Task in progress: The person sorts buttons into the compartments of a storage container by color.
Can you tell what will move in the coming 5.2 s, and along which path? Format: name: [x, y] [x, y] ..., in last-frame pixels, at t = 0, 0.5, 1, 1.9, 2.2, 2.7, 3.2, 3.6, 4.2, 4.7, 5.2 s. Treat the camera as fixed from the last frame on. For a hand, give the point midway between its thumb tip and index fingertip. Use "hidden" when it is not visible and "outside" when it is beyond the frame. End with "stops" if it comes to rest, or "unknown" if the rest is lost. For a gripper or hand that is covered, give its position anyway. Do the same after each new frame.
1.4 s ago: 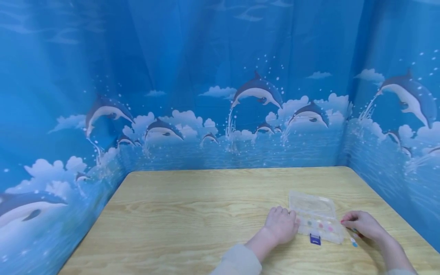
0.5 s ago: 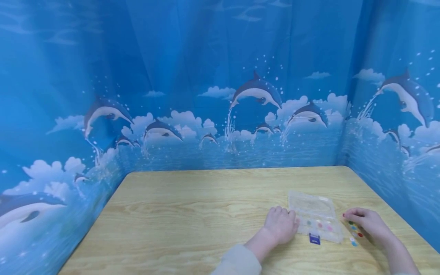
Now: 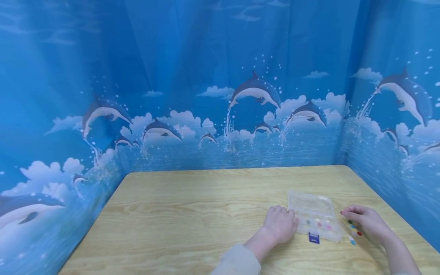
reddish-pink button: [342, 212] [340, 211] [335, 216] [330, 218] [329, 223] stops
right hand: [342, 215] [341, 212] [336, 217] [331, 218] [332, 218] [337, 215] [347, 214] [353, 214] [350, 218] [348, 219] unknown

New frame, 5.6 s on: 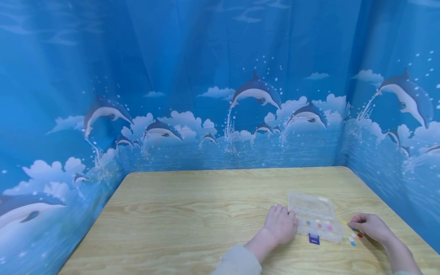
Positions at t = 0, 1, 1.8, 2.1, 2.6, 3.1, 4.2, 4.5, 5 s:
dark green button: [349, 225] [347, 219] [333, 209] [328, 209] [320, 208] [312, 210] [304, 222] stops
right hand: [349, 224] [348, 218] [334, 209] [329, 209] [320, 208] [313, 210] [309, 211] [317, 209] [337, 210]

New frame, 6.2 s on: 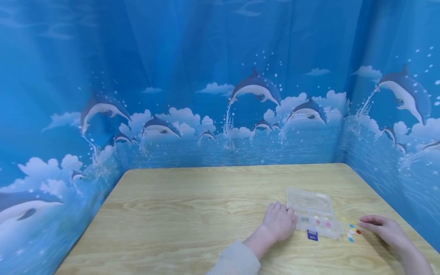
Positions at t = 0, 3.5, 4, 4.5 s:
dark red button: [358, 231] hidden [349, 210] [334, 209]

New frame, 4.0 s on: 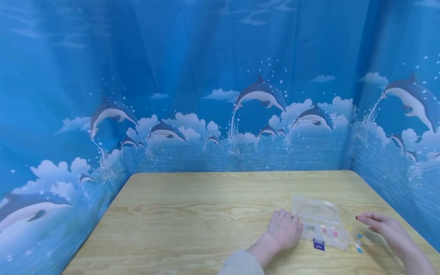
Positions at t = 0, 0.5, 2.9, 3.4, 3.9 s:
dark red button: [357, 218] [341, 217] [319, 224] stops
right hand: [358, 220] [342, 218] unknown

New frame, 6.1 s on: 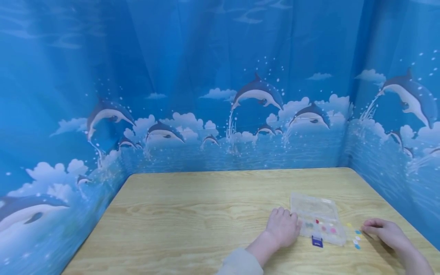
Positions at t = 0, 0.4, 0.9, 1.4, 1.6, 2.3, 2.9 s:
yellow button: hidden [364, 226] [363, 221] [358, 216] [355, 214] [345, 222] [340, 229]

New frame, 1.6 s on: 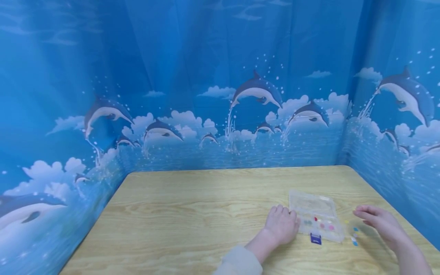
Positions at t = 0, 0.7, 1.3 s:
yellow button: [353, 212] [344, 220] [338, 227]
right hand: [353, 214] [344, 220] [340, 228]

